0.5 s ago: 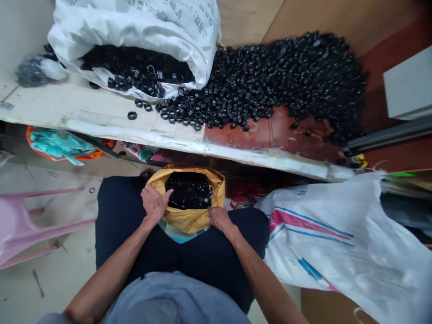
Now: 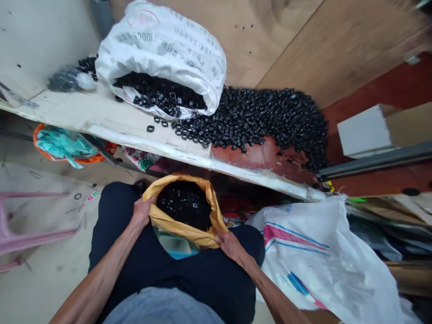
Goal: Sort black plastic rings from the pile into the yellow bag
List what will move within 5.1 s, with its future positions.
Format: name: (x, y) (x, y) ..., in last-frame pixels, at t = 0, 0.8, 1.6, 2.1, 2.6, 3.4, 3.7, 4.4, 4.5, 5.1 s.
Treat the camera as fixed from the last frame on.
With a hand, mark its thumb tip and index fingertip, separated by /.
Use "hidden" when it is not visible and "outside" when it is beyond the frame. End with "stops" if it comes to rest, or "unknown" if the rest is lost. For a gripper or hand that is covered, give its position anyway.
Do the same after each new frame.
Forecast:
left hand: (159, 192)/(158, 192) (162, 192)/(160, 196) (172, 190)/(173, 185) (185, 177)/(180, 173) (193, 172)/(191, 170) (177, 135)/(163, 123) (172, 131)/(154, 106) (206, 148)/(195, 121) (208, 150)/(198, 122) (209, 147)/(215, 147)
right hand: (214, 231)/(217, 238) (216, 210)/(227, 200) (214, 206)/(213, 205) (207, 200)/(206, 194) (228, 192)/(225, 186) (260, 152)/(258, 154) (255, 154)/(254, 153) (226, 149)/(231, 141) (223, 149)/(227, 140) (226, 148)/(225, 147)

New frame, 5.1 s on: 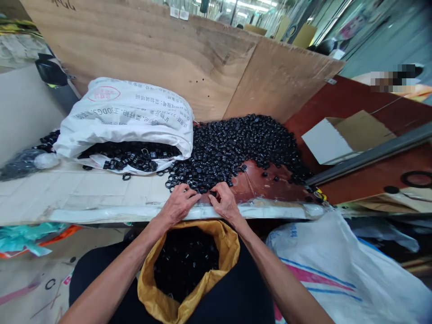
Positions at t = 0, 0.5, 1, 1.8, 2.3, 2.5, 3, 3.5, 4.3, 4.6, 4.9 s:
black plastic ring: (211, 193) (205, 196) (201, 194) (204, 200) (206, 210) (202, 213) (199, 223) (199, 225) (199, 230) (197, 233) (195, 236)
left hand: (195, 199)/(201, 196) (196, 200)/(199, 193) (199, 197)/(200, 194) (200, 205)/(201, 199) (197, 210)/(194, 205) (200, 218)/(195, 217) (201, 230)/(198, 220) (199, 232)/(197, 222) (198, 236)/(198, 226) (198, 238)/(197, 228) (196, 241)/(195, 231)
right hand: (213, 194)/(212, 193) (209, 197)/(207, 194) (203, 197)/(201, 192) (208, 204)/(205, 201) (207, 215)/(209, 210) (206, 219)/(207, 213) (204, 225)/(201, 223) (202, 227)/(200, 224) (204, 231)/(202, 236) (203, 234)/(200, 236) (201, 237)/(197, 238)

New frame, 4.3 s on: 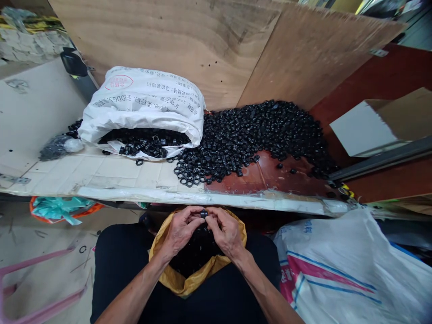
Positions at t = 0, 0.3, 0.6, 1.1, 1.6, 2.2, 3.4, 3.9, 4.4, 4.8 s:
black plastic ring: (204, 214) (202, 216) (199, 219) (198, 223) hidden hidden hidden hidden hidden hidden
black plastic ring: hidden hidden hidden hidden hidden (208, 184) (198, 188) (195, 184) (196, 185) (198, 187)
left hand: (203, 219)/(203, 211) (202, 221)/(202, 212) (200, 223)/(200, 215) (197, 228)/(200, 220) (188, 203)/(189, 196) (193, 188)/(193, 184) (198, 192)/(199, 185) (194, 189)/(197, 186) (194, 187)/(197, 183) (197, 188)/(199, 184)
right hand: (208, 215)/(206, 219) (207, 217)/(204, 220) (205, 220)/(202, 221) (201, 221)/(200, 227) (212, 197)/(210, 197) (208, 187)/(206, 182) (200, 187)/(199, 190) (199, 185)/(197, 189) (199, 184)/(197, 190) (202, 188)/(199, 188)

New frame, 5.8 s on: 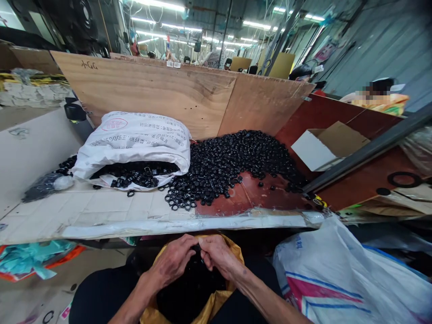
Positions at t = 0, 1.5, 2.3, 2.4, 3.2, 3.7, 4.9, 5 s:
black plastic ring: hidden (189, 210) (189, 212) (190, 212) (187, 210) (188, 222) hidden hidden
left hand: (192, 249)/(200, 241) (187, 214)/(188, 208) (187, 216)/(188, 211) (187, 216)/(188, 211) (187, 216)/(186, 210) (188, 228)/(187, 222) (193, 208)/(193, 202) (193, 208)/(193, 203)
right hand: (199, 232)/(203, 247) (192, 212)/(190, 208) (194, 209)/(190, 216) (194, 208)/(190, 211) (191, 215)/(190, 214) (192, 224)/(191, 224) (197, 209)/(193, 201) (197, 208)/(195, 200)

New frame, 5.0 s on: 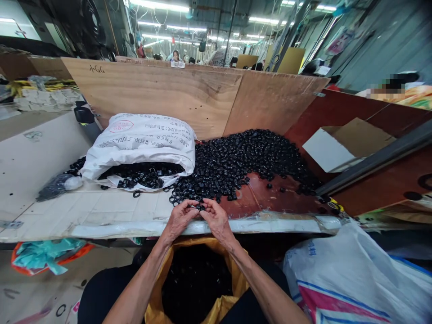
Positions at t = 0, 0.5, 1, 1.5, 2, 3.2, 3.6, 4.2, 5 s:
black plastic ring: hidden hidden hidden hidden hidden (210, 206) (196, 209) (193, 209) (194, 213)
left hand: (199, 211)/(198, 205) (199, 213)/(198, 207) (200, 213)/(199, 208) (200, 212)/(198, 207) (199, 212)/(197, 207) (183, 211)/(185, 212) (189, 216)/(188, 208) (196, 214)/(191, 206) (193, 217)/(195, 211)
right hand: (202, 211)/(201, 203) (203, 212)/(200, 208) (203, 210)/(200, 209) (203, 207)/(200, 206) (201, 210)/(200, 209) (210, 207)/(208, 205) (195, 210)/(196, 207) (198, 211)/(196, 207) (196, 207)/(196, 218)

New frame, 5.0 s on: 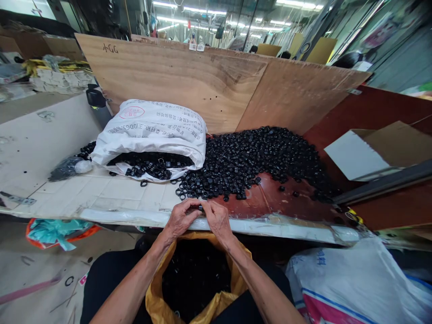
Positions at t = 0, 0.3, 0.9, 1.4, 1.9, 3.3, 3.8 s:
left hand: (199, 212)/(202, 205) (200, 211)/(201, 204) (199, 210)/(199, 204) (199, 218)/(200, 211) (197, 240)/(204, 232) (197, 208)/(197, 198) (199, 210)/(200, 202)
right hand: (204, 202)/(203, 213) (204, 199)/(200, 203) (203, 206)/(202, 210) (204, 214)/(203, 218) (212, 219)/(216, 235) (204, 207)/(202, 200) (204, 208)/(201, 204)

